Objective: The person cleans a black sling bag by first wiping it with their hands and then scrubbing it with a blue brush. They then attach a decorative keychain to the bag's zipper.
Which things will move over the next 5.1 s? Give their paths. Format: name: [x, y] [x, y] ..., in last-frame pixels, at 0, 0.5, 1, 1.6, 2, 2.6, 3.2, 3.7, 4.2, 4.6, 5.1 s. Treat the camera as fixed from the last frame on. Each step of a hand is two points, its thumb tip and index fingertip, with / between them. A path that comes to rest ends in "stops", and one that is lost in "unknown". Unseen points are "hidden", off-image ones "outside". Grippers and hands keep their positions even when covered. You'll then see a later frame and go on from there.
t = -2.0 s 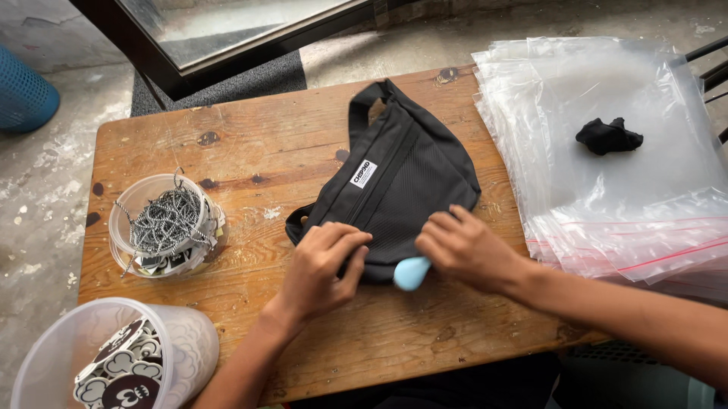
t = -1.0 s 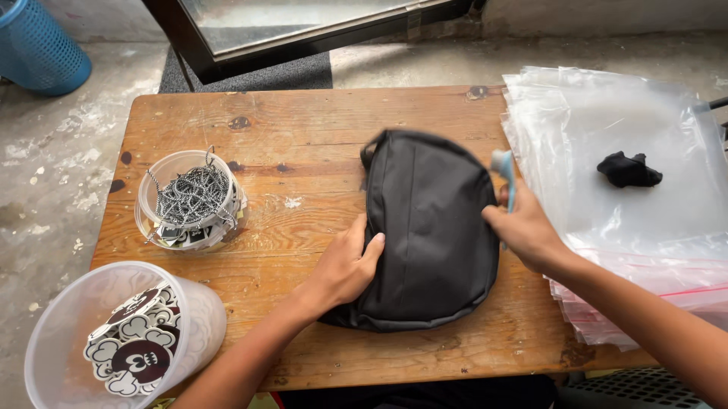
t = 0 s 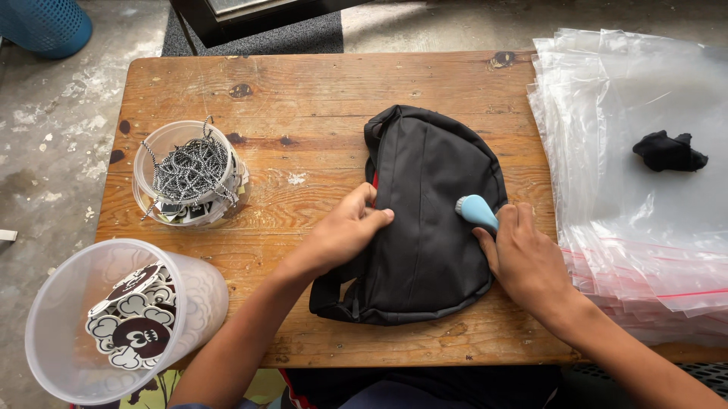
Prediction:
light blue brush: [486, 219] [484, 217] [486, 218] [492, 191] [487, 131] [454, 231] [532, 119] [463, 125] [524, 249] [520, 195] [473, 200]
left hand: [388, 214]/[386, 211] [392, 209]/[374, 209] [386, 191]/[379, 180] [413, 212]/[430, 175] [415, 212]/[419, 168] stops
right hand: [481, 233]/[502, 226] [481, 232]/[502, 225] [482, 229]/[502, 225] [492, 205]/[497, 199] [487, 153]/[488, 136] [464, 230]/[455, 218] [532, 146]/[532, 137] [465, 133]/[463, 123] [530, 260]/[514, 234] [515, 201]/[515, 200] [466, 220]/[466, 213]

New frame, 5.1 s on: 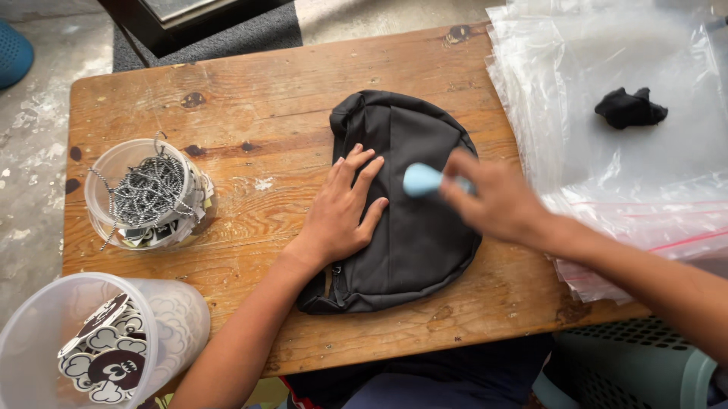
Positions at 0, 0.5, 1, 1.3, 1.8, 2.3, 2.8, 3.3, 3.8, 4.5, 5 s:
black sling bag: [400, 202] [401, 198] [401, 201] [395, 202] [400, 203] [402, 204] [403, 208] [403, 208] [403, 208] [408, 202] [415, 199]
light blue brush: [441, 183] [420, 242] [420, 339] [420, 200] [387, 112] [401, 309] [422, 116] [487, 196] [468, 255] [523, 271] [494, 236]
left hand: [386, 202]/[384, 160] [385, 200]/[383, 160] [384, 199]/[382, 160] [351, 176]/[359, 147] [348, 185]/[346, 156] [348, 181]/[351, 156] [381, 196]/[392, 166] [382, 197]/[403, 172] [381, 199]/[404, 171] [478, 252]/[458, 248] [473, 206]/[442, 224]
right hand: [436, 204]/[436, 196] [435, 246]/[426, 246] [437, 307]/[429, 313] [420, 217]/[424, 205] [387, 126]/[393, 113] [407, 294]/[408, 296] [429, 126]/[433, 124] [498, 202]/[486, 194] [472, 266]/[484, 272] [533, 288]/[526, 277] [497, 261]/[499, 255]

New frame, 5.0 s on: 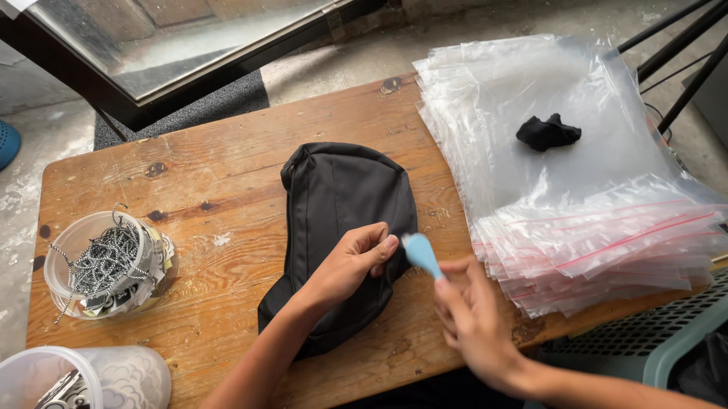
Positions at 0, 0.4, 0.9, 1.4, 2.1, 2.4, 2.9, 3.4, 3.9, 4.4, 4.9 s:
black sling bag: [345, 239] [338, 234] [339, 230] [345, 240] [343, 250] [352, 253] [342, 242] [344, 238] [336, 240] [334, 242] [359, 229]
light blue brush: [430, 264] [418, 260] [428, 216] [399, 157] [405, 215] [368, 164] [333, 235] [334, 243] [354, 251] [355, 258] [275, 238]
left hand: [398, 239]/[373, 258] [377, 218]/[362, 242] [405, 252]/[385, 270] [415, 262]/[396, 277] [326, 241]/[324, 214] [306, 236]/[309, 212] [290, 235]/[296, 214] [299, 239]/[301, 210] [302, 246]/[305, 224] [281, 234]/[288, 216] [196, 262]/[206, 252]
right hand: [435, 287]/[437, 281] [424, 290]/[426, 288] [437, 220]/[442, 228] [415, 168]/[416, 173] [413, 217]/[420, 216] [369, 176]/[377, 168] [346, 246]/[337, 238] [342, 262]/[338, 254] [359, 260]/[363, 249] [348, 276]/[370, 259] [295, 248]/[304, 233]

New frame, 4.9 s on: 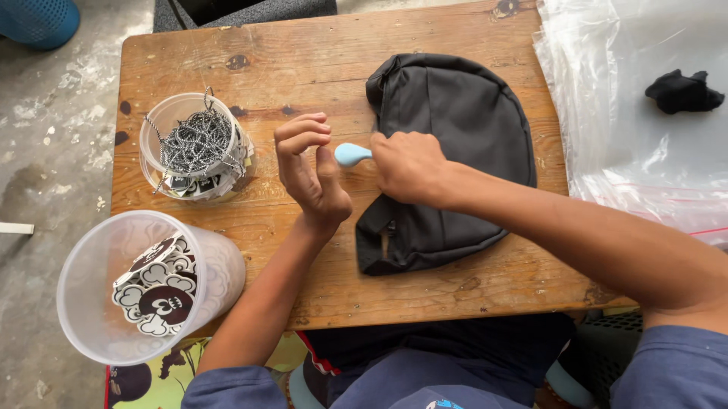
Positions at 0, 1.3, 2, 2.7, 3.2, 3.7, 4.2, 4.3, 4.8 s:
black sling bag: [449, 159] [421, 169] [419, 163] [419, 163] [419, 162] [429, 164] [430, 181] stops
light blue brush: [359, 153] [509, 148] [512, 196] [517, 194] [519, 196] [685, 153] [683, 162] stops
left hand: [319, 148]/[328, 140] [434, 198]/[452, 168] [476, 219]/[507, 208] [471, 220]/[515, 207] [466, 223]/[508, 214] [481, 222]/[523, 204] [467, 220]/[500, 203] [456, 221]/[486, 204] [304, 274]/[314, 254]
right hand: [379, 167]/[388, 153] [513, 180]/[523, 174] [513, 233]/[529, 212] [529, 224]/[531, 211] [541, 215]/[537, 204] [675, 180]/[676, 166] [696, 175]/[688, 154] [693, 163]/[696, 139] [430, 177]/[428, 157]

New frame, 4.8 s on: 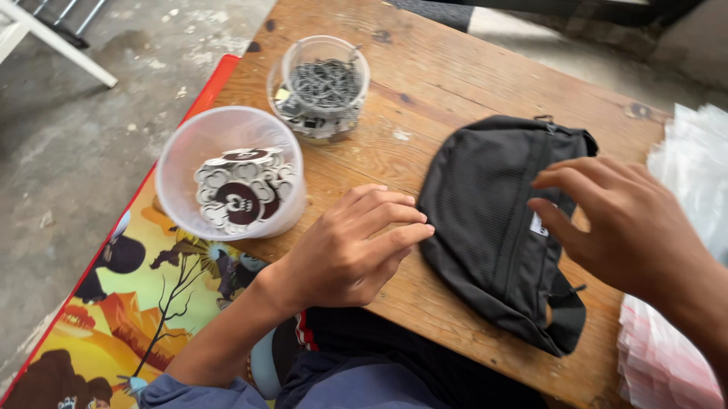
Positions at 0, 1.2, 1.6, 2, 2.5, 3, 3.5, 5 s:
cartoon skull tag: hidden hidden hidden hidden [283, 125] [506, 206] [550, 230] [560, 261]
metal ball chain: hidden outside [262, 35] hidden hidden hidden hidden [563, 258]
left hand: [411, 247]/[430, 232] [201, 164]/[215, 162] [207, 155]/[222, 148] [164, 116]/[179, 108] [176, 117]/[173, 101] [494, 201]/[484, 201] [558, 223]/[560, 218] [559, 252]/[588, 234]
right hand: [536, 207]/[541, 188] outside/[347, 4] [264, 54]/[275, 50] [266, 175]/[260, 141] [258, 145]/[256, 135] [574, 191]/[559, 198] [595, 229]/[590, 217] [573, 254]/[561, 266]

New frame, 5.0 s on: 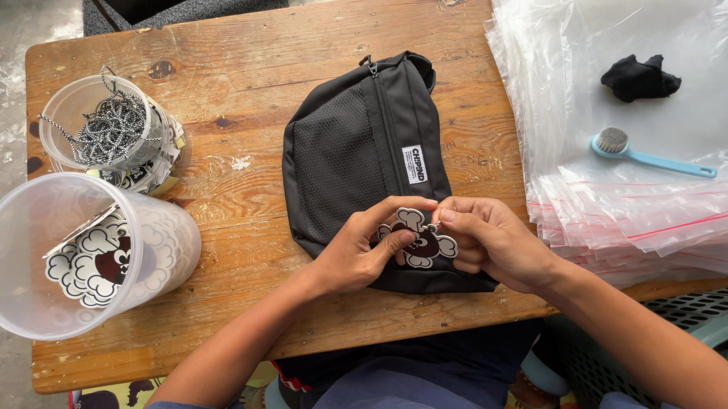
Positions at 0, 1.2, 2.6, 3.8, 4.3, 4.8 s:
cartoon skull tag: [419, 240] [419, 240] [417, 244] [397, 242] [395, 248] [426, 240]
metal ball chain: [436, 224] [433, 227] [435, 222] [426, 240] [428, 251] [450, 238]
left hand: [414, 231]/[434, 199] [415, 231]/[434, 198] [416, 236]/[436, 214] [387, 234]/[416, 205] [411, 245]/[404, 249] [442, 236]/[448, 210]
right hand: [442, 216]/[436, 232] [436, 220]/[430, 231] [440, 215]/[435, 220] [447, 222]/[443, 228] [430, 266]/[440, 247] [463, 238]/[469, 237]

